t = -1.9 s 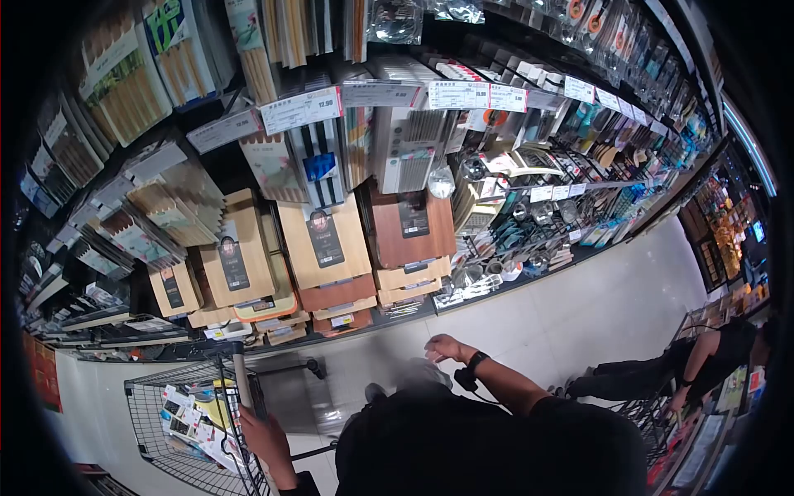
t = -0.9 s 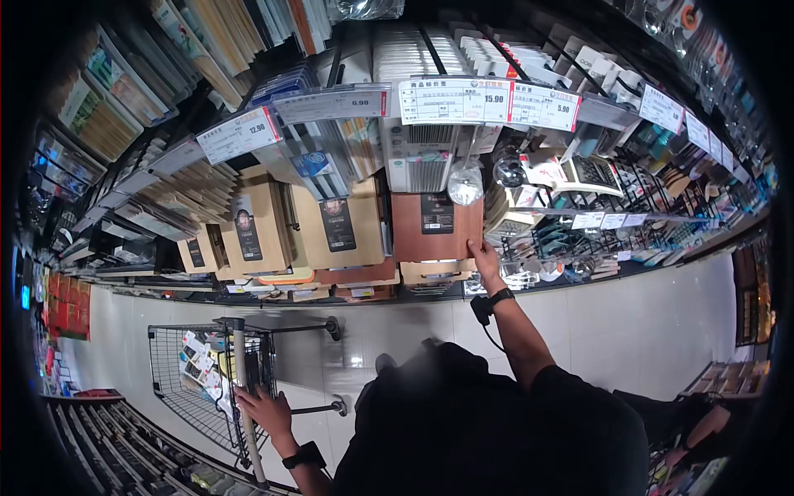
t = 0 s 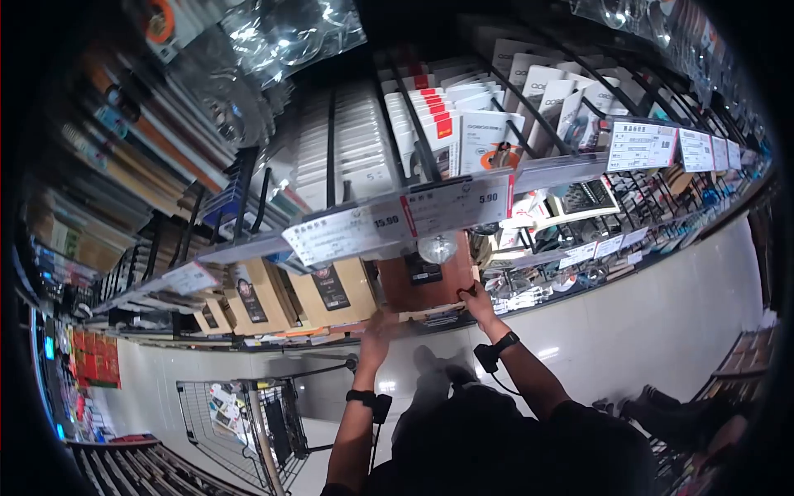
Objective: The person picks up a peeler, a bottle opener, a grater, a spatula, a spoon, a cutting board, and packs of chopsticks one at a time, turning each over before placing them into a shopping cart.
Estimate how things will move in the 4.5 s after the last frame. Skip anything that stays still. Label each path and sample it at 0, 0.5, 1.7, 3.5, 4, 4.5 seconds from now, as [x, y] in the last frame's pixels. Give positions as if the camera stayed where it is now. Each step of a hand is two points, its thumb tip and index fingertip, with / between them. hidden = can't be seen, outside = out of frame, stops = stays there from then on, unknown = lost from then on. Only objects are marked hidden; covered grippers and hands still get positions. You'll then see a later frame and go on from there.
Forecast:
reddish-brown cutting board: [426, 270] [423, 268] [427, 319] outside outside [212, 491]
left hand: [392, 326]/[384, 311] [399, 303]/[396, 298] [402, 363]/[403, 349] outside outside outside
right hand: [460, 294]/[462, 285] [457, 292]/[456, 286] [465, 332]/[454, 328] outside/[352, 495] outside outside/[212, 488]

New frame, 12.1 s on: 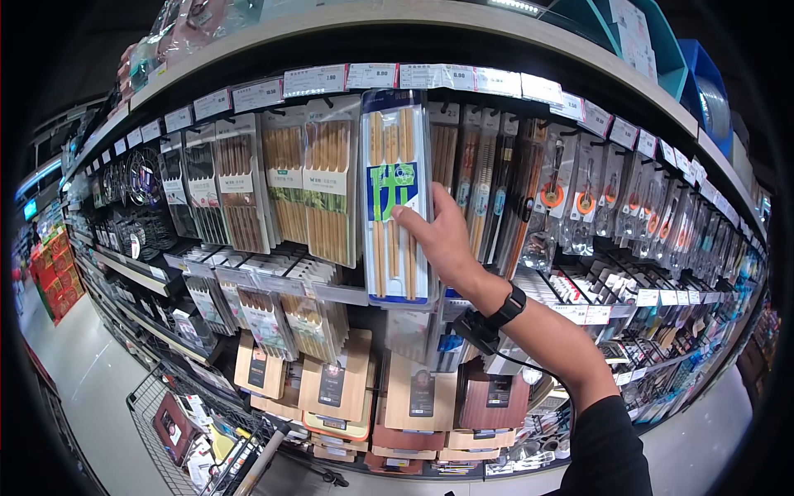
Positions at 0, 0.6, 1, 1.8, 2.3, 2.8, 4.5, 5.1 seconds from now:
wire shopping cart: hidden [208, 445] [212, 455] [186, 426] stops
bunch of blue and green chopstick packs: hidden [385, 363] [359, 456] [298, 462] [241, 438] [150, 389] hidden hidden

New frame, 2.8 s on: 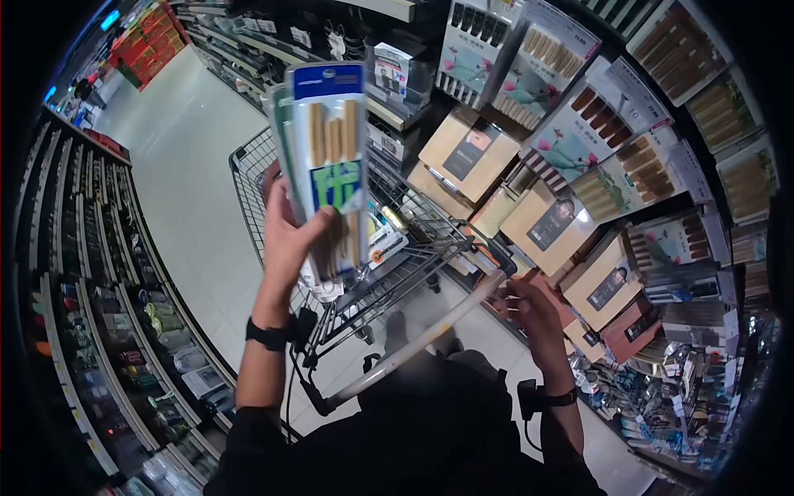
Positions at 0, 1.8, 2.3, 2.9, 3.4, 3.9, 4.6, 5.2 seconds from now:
bunch of blue and green chopstick packs: [325, 180] hidden hidden hidden [409, 269] stops
bamboo-print chopstick pack: hidden hidden hidden hidden [618, 293] [656, 335] [614, 313] [611, 313]
bamboo-print chopstick pack with teal badge: hidden hidden hidden hidden [563, 231] [549, 310] [573, 286] [581, 289]

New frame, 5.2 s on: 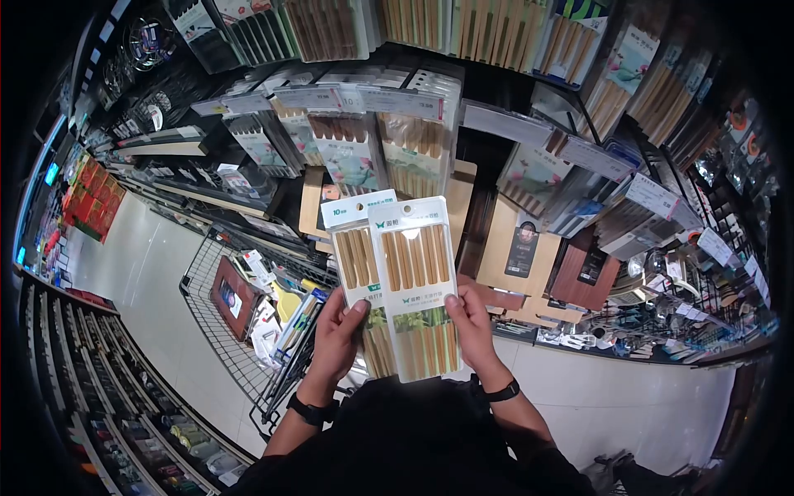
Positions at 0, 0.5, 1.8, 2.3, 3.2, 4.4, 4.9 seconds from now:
wire shopping cart: [258, 322] [258, 322] [258, 322] [258, 322] [272, 292] [264, 308] [262, 317]
bamboo-print chopstick pack: [417, 290] [453, 295] [407, 297] [253, 282] hidden hidden hidden
bamboo-print chopstick pack with teal badge: [357, 285] [371, 283] [361, 277] [236, 283] hidden hidden hidden
lotus-print dark chopstick pack: [531, 177] [531, 177] [531, 177] [531, 177] [531, 177] [503, 195] [514, 244]
left hand: [362, 302]/[364, 283] [361, 306]/[363, 285] [380, 320]/[377, 295] [245, 293]/[235, 281] [272, 332]/[274, 328] [347, 371]/[335, 352] [419, 373]/[415, 347]
right hand: [449, 298]/[444, 297] [476, 298]/[468, 289] [419, 315]/[414, 291] [452, 329]/[451, 310] [457, 349]/[454, 345] [521, 221]/[519, 207] [548, 287]/[542, 274]

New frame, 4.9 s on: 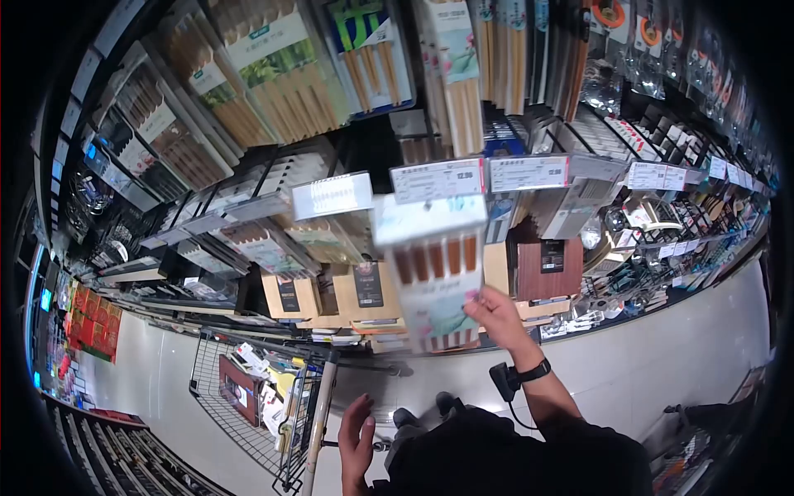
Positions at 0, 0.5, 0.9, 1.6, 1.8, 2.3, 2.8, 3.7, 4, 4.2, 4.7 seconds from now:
wire shopping cart: [261, 399] [261, 399] [261, 399] [261, 399] [261, 399] [261, 399] [261, 399] [241, 393] [234, 392] [218, 400] [218, 400]
lotus-print dark chopstick pack: [434, 275] [412, 372] [422, 383] [346, 385] [280, 392] [261, 401] [276, 371] stops
pair of leaf-print light chopstick packs: [325, 242] [325, 242] [325, 242] [325, 242] [325, 242] [325, 242] [325, 242] [323, 255] [315, 270] [315, 307] [337, 393]
left hand: [372, 420]/[363, 399] [426, 407]/[414, 380] [439, 396]/[392, 360] [339, 403]/[335, 389] [272, 405]/[268, 399] [258, 409]/[256, 403] [264, 403]/[266, 401] [303, 429]/[291, 415] [293, 415]/[280, 400] [294, 405]/[285, 389] [312, 413]/[326, 400]
right hand: [466, 310]/[459, 298] [439, 363]/[424, 365] [421, 398]/[407, 383] [373, 383]/[366, 373] [359, 389]/[353, 387] [363, 381]/[358, 382] [342, 320]/[343, 309] [317, 275]/[324, 253] [313, 296]/[315, 269] [324, 338]/[322, 311] [344, 374]/[338, 369]

